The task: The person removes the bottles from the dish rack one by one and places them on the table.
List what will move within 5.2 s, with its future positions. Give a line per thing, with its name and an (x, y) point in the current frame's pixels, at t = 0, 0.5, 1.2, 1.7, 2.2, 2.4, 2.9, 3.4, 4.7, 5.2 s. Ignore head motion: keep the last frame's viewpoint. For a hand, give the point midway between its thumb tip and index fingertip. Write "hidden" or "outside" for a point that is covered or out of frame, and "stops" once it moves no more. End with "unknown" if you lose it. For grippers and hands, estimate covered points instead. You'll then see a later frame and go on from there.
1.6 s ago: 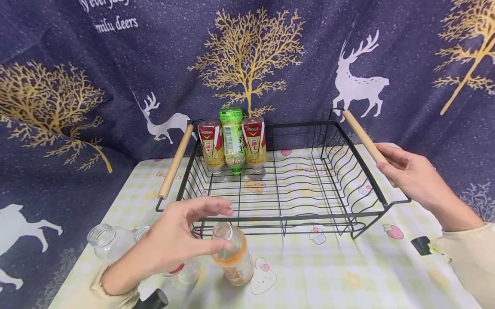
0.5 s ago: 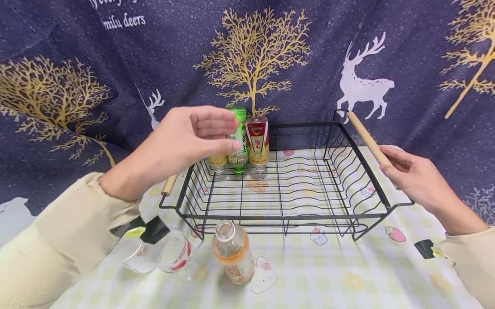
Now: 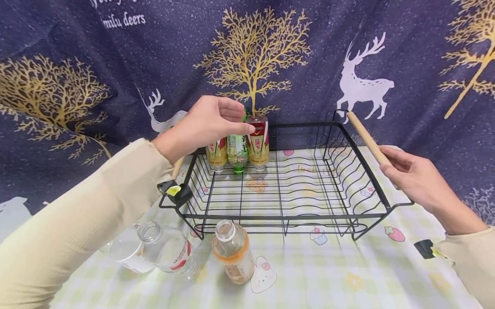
plastic bottle with red and gold label: (258, 143) (258, 143) (258, 143) (258, 143) (260, 143) (261, 142) (261, 142) (263, 143) (268, 140) (270, 147)
left hand: (248, 117) (252, 120) (253, 118) (256, 119) (261, 123) (261, 124) (260, 127) (266, 127) (260, 117) (263, 113)

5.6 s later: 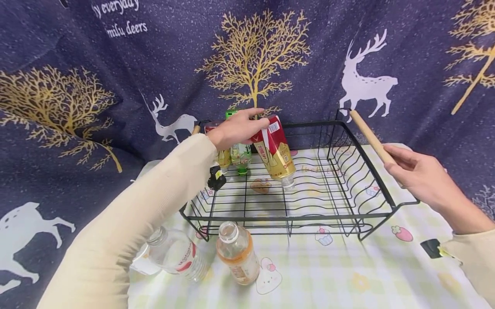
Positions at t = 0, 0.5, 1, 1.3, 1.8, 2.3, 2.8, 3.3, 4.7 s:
plastic bottle with red and gold label: (273, 150) (271, 145) (273, 146) (272, 147) (269, 146) (266, 144) (276, 152) (286, 151) (297, 148)
left hand: (265, 114) (253, 112) (247, 120) (242, 128) (234, 127) (223, 130) (229, 137) (237, 135) (243, 135)
right hand: (385, 154) (385, 154) (385, 154) (384, 153) (384, 154) (385, 154) (385, 154) (390, 143) (359, 156)

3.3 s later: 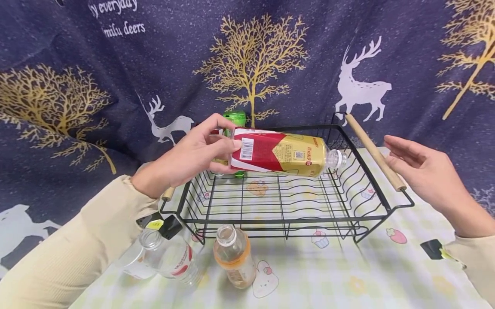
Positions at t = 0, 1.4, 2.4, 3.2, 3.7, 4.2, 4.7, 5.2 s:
plastic bottle with red and gold label: (285, 154) (296, 151) (300, 155) (309, 155) (314, 156) (321, 167) (326, 182) (327, 191)
left hand: (236, 137) (242, 137) (246, 140) (250, 145) (251, 152) (241, 156) (231, 159) (222, 156)
right hand: (386, 146) (356, 159) (347, 157) (355, 148) (361, 145) (371, 150) (376, 162) (371, 167)

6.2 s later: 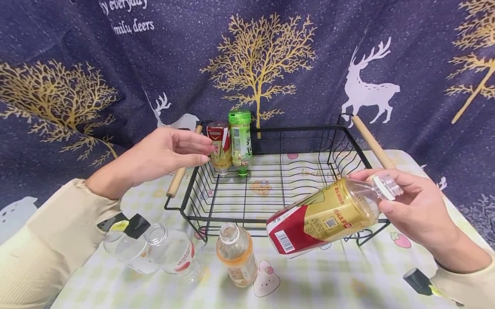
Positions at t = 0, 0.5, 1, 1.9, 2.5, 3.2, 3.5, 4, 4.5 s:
plastic bottle with red and gold label: (329, 215) (329, 221) (331, 226) (324, 245) (316, 259) (310, 261) (310, 260) (310, 265) (307, 266)
left hand: (210, 152) (194, 163) (182, 168) (180, 175) stops
right hand: (369, 191) (363, 196) (364, 204) (350, 229) (335, 245) (324, 249) (322, 248) (319, 254) (313, 256)

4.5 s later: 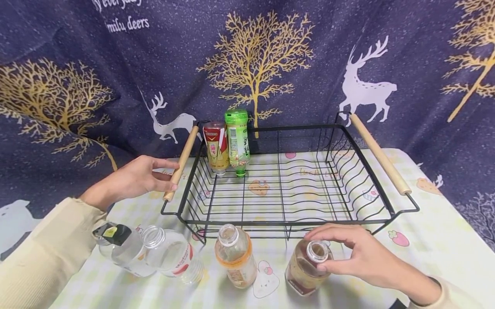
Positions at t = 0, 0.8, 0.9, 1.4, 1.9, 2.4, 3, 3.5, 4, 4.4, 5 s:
left hand: (176, 177) (177, 175) (177, 174) (179, 168) (187, 156) (203, 142) (223, 128) (230, 116) stops
right hand: (313, 256) (312, 251) (315, 249) (334, 227) (360, 193) (375, 176) (383, 171) (390, 171) stops

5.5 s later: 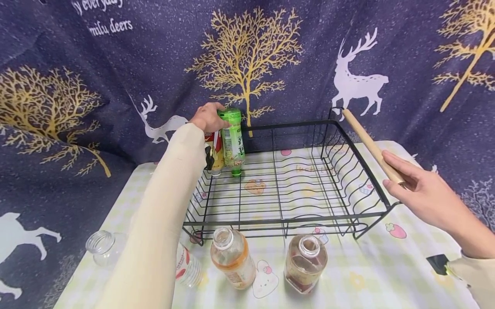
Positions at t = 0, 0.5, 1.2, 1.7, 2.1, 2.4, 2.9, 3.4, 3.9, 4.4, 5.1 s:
green tea bottle: (233, 142) (234, 142) (237, 142) (240, 140) (240, 140) (239, 140) (240, 138) (242, 140) (244, 136) (256, 140) (272, 146)
left hand: (225, 116) (230, 117) (233, 114) (235, 107) (234, 108) (232, 108) (231, 109) (230, 110) (222, 104) (215, 111) (218, 120)
right hand: (384, 166) (384, 167) (383, 166) (383, 168) (382, 168) (382, 169) (382, 168) (381, 168) (382, 163) (371, 159) (343, 164)

